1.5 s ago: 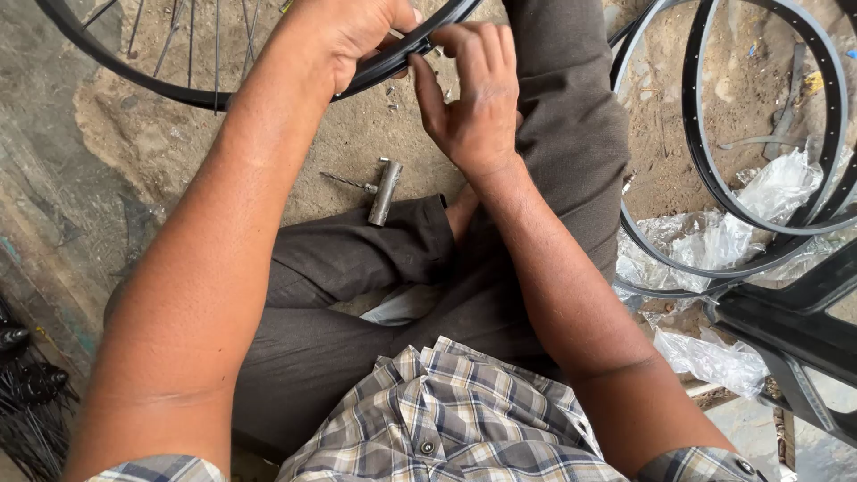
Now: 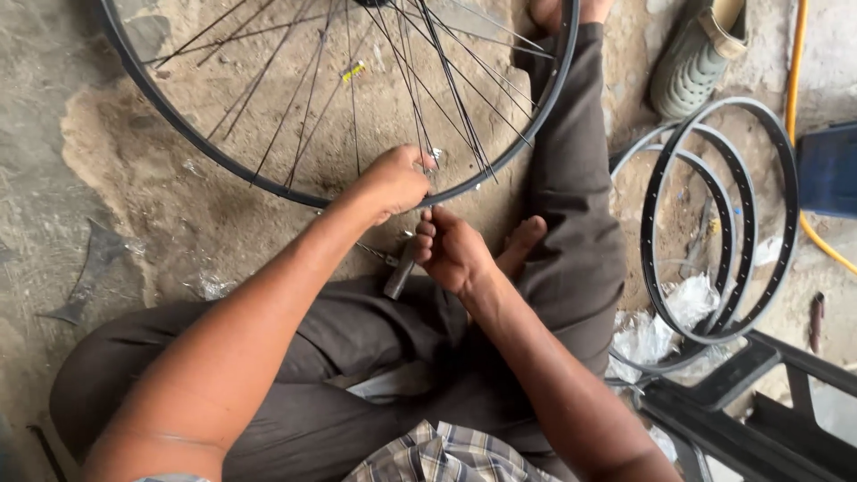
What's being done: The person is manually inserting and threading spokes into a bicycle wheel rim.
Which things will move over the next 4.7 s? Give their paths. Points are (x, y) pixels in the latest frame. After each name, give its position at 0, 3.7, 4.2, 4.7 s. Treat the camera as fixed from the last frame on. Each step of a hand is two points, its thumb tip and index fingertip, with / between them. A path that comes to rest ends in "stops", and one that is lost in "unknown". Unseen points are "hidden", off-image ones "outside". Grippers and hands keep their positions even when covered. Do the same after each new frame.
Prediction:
black spoked bicycle wheel: (351, 54) (337, 72) (333, 54) (334, 45)
bunch of loose black spokes: (453, 83) (414, 89) (419, 80) (414, 98)
left hand: (427, 188)/(430, 168) (280, 2)/(293, 18) unknown
right hand: (435, 207)/(427, 218) (409, 125)/(419, 137) (413, 117)/(433, 134) (418, 138)/(436, 145)

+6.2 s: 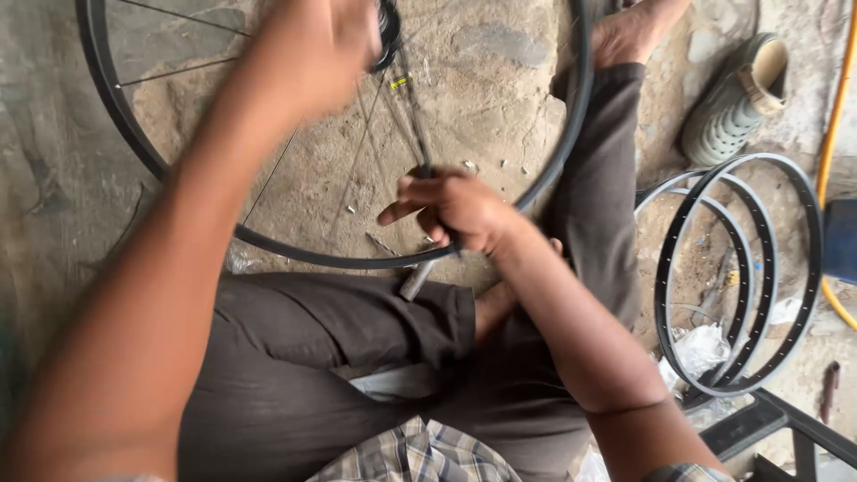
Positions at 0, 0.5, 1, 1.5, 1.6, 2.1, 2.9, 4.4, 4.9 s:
black spoked bicycle wheel: (355, 54) (335, 76) (342, 109) (360, 93) (367, 95) (355, 97) (352, 143) (375, 134) (375, 135)
bunch of loose black spokes: (422, 145) (407, 152) (412, 163) (381, 178) (391, 175) (396, 171) (415, 174) stops
left hand: (379, 76)/(378, 73) (364, 284)/(376, 264) (382, 270)/(381, 264) (393, 286)/(394, 273) (425, 280)/(426, 274) (441, 270)/(440, 266) (340, 292)/(340, 259) (234, 275)/(254, 246) (209, 253)/(216, 226)
right hand: (406, 180)/(402, 194) (409, 180)/(396, 189) (419, 178)/(399, 173) (381, 213)/(368, 200) (387, 209)/(376, 202) (395, 217)/(389, 221) (415, 214)/(414, 219) (420, 211)/(419, 215) (424, 215)/(420, 216)

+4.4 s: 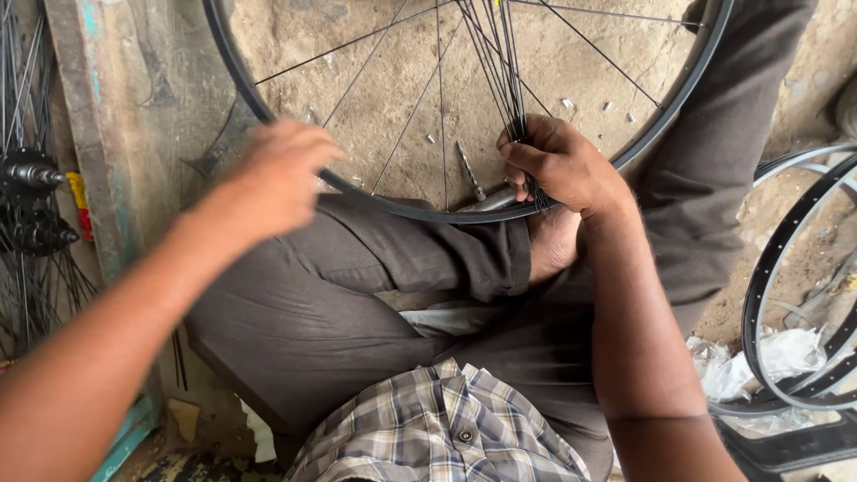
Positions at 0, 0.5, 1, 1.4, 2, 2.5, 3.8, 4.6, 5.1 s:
black spoked bicycle wheel: (469, 54) (468, 58) (469, 44) (462, 33) (464, 30) (475, 25) (476, 43) (453, 40) (457, 15)
left hand: (312, 187)/(333, 163) (291, 164)/(300, 139) (241, 123)/(244, 96) (236, 76)/(254, 64) (242, 76)/(251, 51) (240, 28)/outside (262, 27)/outside (427, 137)/(418, 153) (461, 38)/(449, 49)
right hand: (502, 147)/(500, 152) (505, 152)/(501, 154) (507, 148)/(502, 151) (510, 147)/(505, 148) (514, 150)/(506, 150) (511, 150)/(505, 153) (513, 139)/(506, 139) (511, 125)/(499, 138) (556, 106)/(552, 115)

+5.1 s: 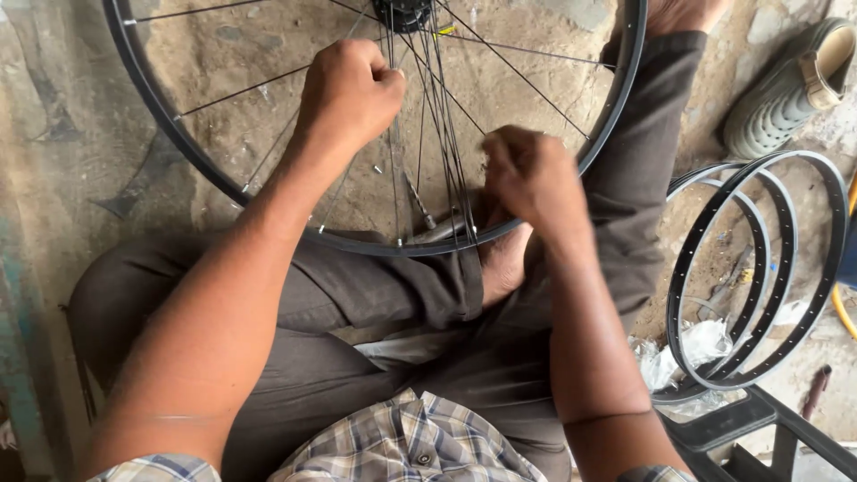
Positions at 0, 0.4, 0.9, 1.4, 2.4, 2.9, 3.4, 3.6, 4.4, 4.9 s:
black spoked bicycle wheel: (386, 54) (370, 53) (378, 62) (378, 61) (379, 60) (380, 57) (375, 68) (375, 67) (382, 50) (381, 27)
bunch of loose black spokes: (445, 134) (436, 142) (447, 141) (445, 129) (433, 141) (415, 143) (429, 146) (430, 146) (454, 120) hidden
left hand: (391, 75)/(380, 86) (344, 66)/(340, 38) (346, 64)/(341, 49) (458, 104)/(448, 107) (441, 84)/(444, 94) (434, 88)/(437, 91) (434, 84)/(438, 95) (437, 87)/(438, 98) (441, 113)/(434, 84) (361, 87)/(329, 50)
right hand: (486, 140)/(482, 147) (432, 98)/(442, 93) (457, 140)/(460, 138) (451, 181)/(456, 192) (451, 103)/(456, 92) (453, 19)/outside (532, 45)/(522, 42) (559, 13)/outside (432, 149)/(449, 115) (506, 151)/(473, 166)

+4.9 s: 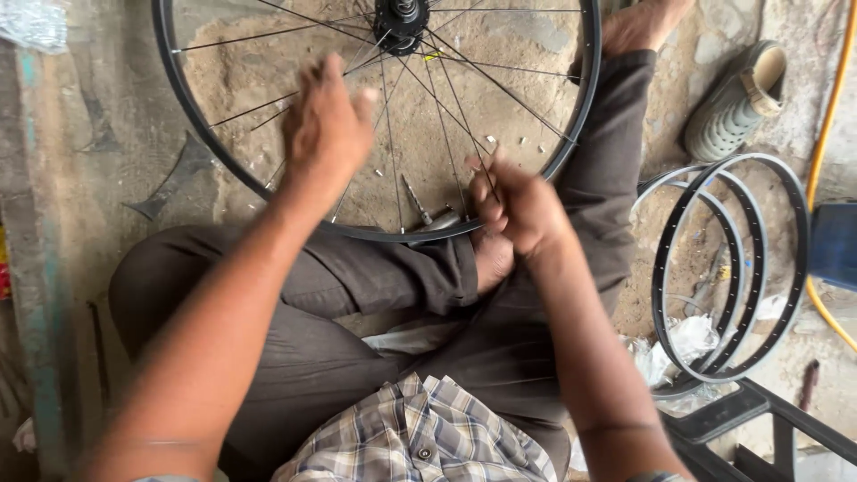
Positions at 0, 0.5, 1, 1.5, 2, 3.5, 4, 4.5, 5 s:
black spoked bicycle wheel: (388, 47) (367, 120) (372, 142) (378, 144) (377, 154) stops
left hand: (370, 99)/(341, 67) (464, 162)/(474, 160) (467, 170)/(470, 170) (471, 173)/(473, 172) (496, 199)/(490, 197) (490, 199)/(480, 186) (510, 204)/(487, 184) stops
right hand: (500, 154)/(471, 168) (546, 233)/(533, 225) (536, 141)/(544, 130) (541, 150)/(539, 142) (529, 232)/(523, 233) (532, 216)/(534, 209) (528, 141)/(535, 133) (531, 136)/(535, 134) (533, 135)/(537, 134)

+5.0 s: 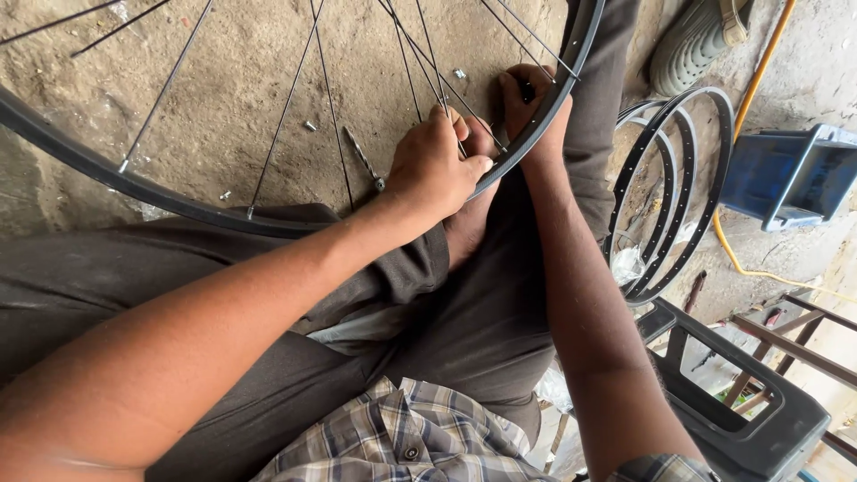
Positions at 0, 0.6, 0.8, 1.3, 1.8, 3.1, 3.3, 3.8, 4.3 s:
black spoked bicycle wheel: (301, 80) (299, 70) (294, 58) (304, 65) (293, 52) (283, 37) (290, 41) (279, 37) (280, 37)
left hand: (479, 160)/(455, 137) (472, 161)/(451, 133) (456, 143)/(419, 120) (444, 178)/(430, 181) (444, 165)/(431, 166) (431, 196)/(417, 195) (425, 195)/(423, 185) (436, 201)/(420, 198) (444, 200)/(417, 197)
right hand: (507, 76)/(510, 75) (514, 76)/(516, 73) (543, 79)/(542, 83) (426, 241)/(426, 233) (445, 218)/(455, 225) (431, 211)/(436, 206) (427, 212)/(427, 206) stops

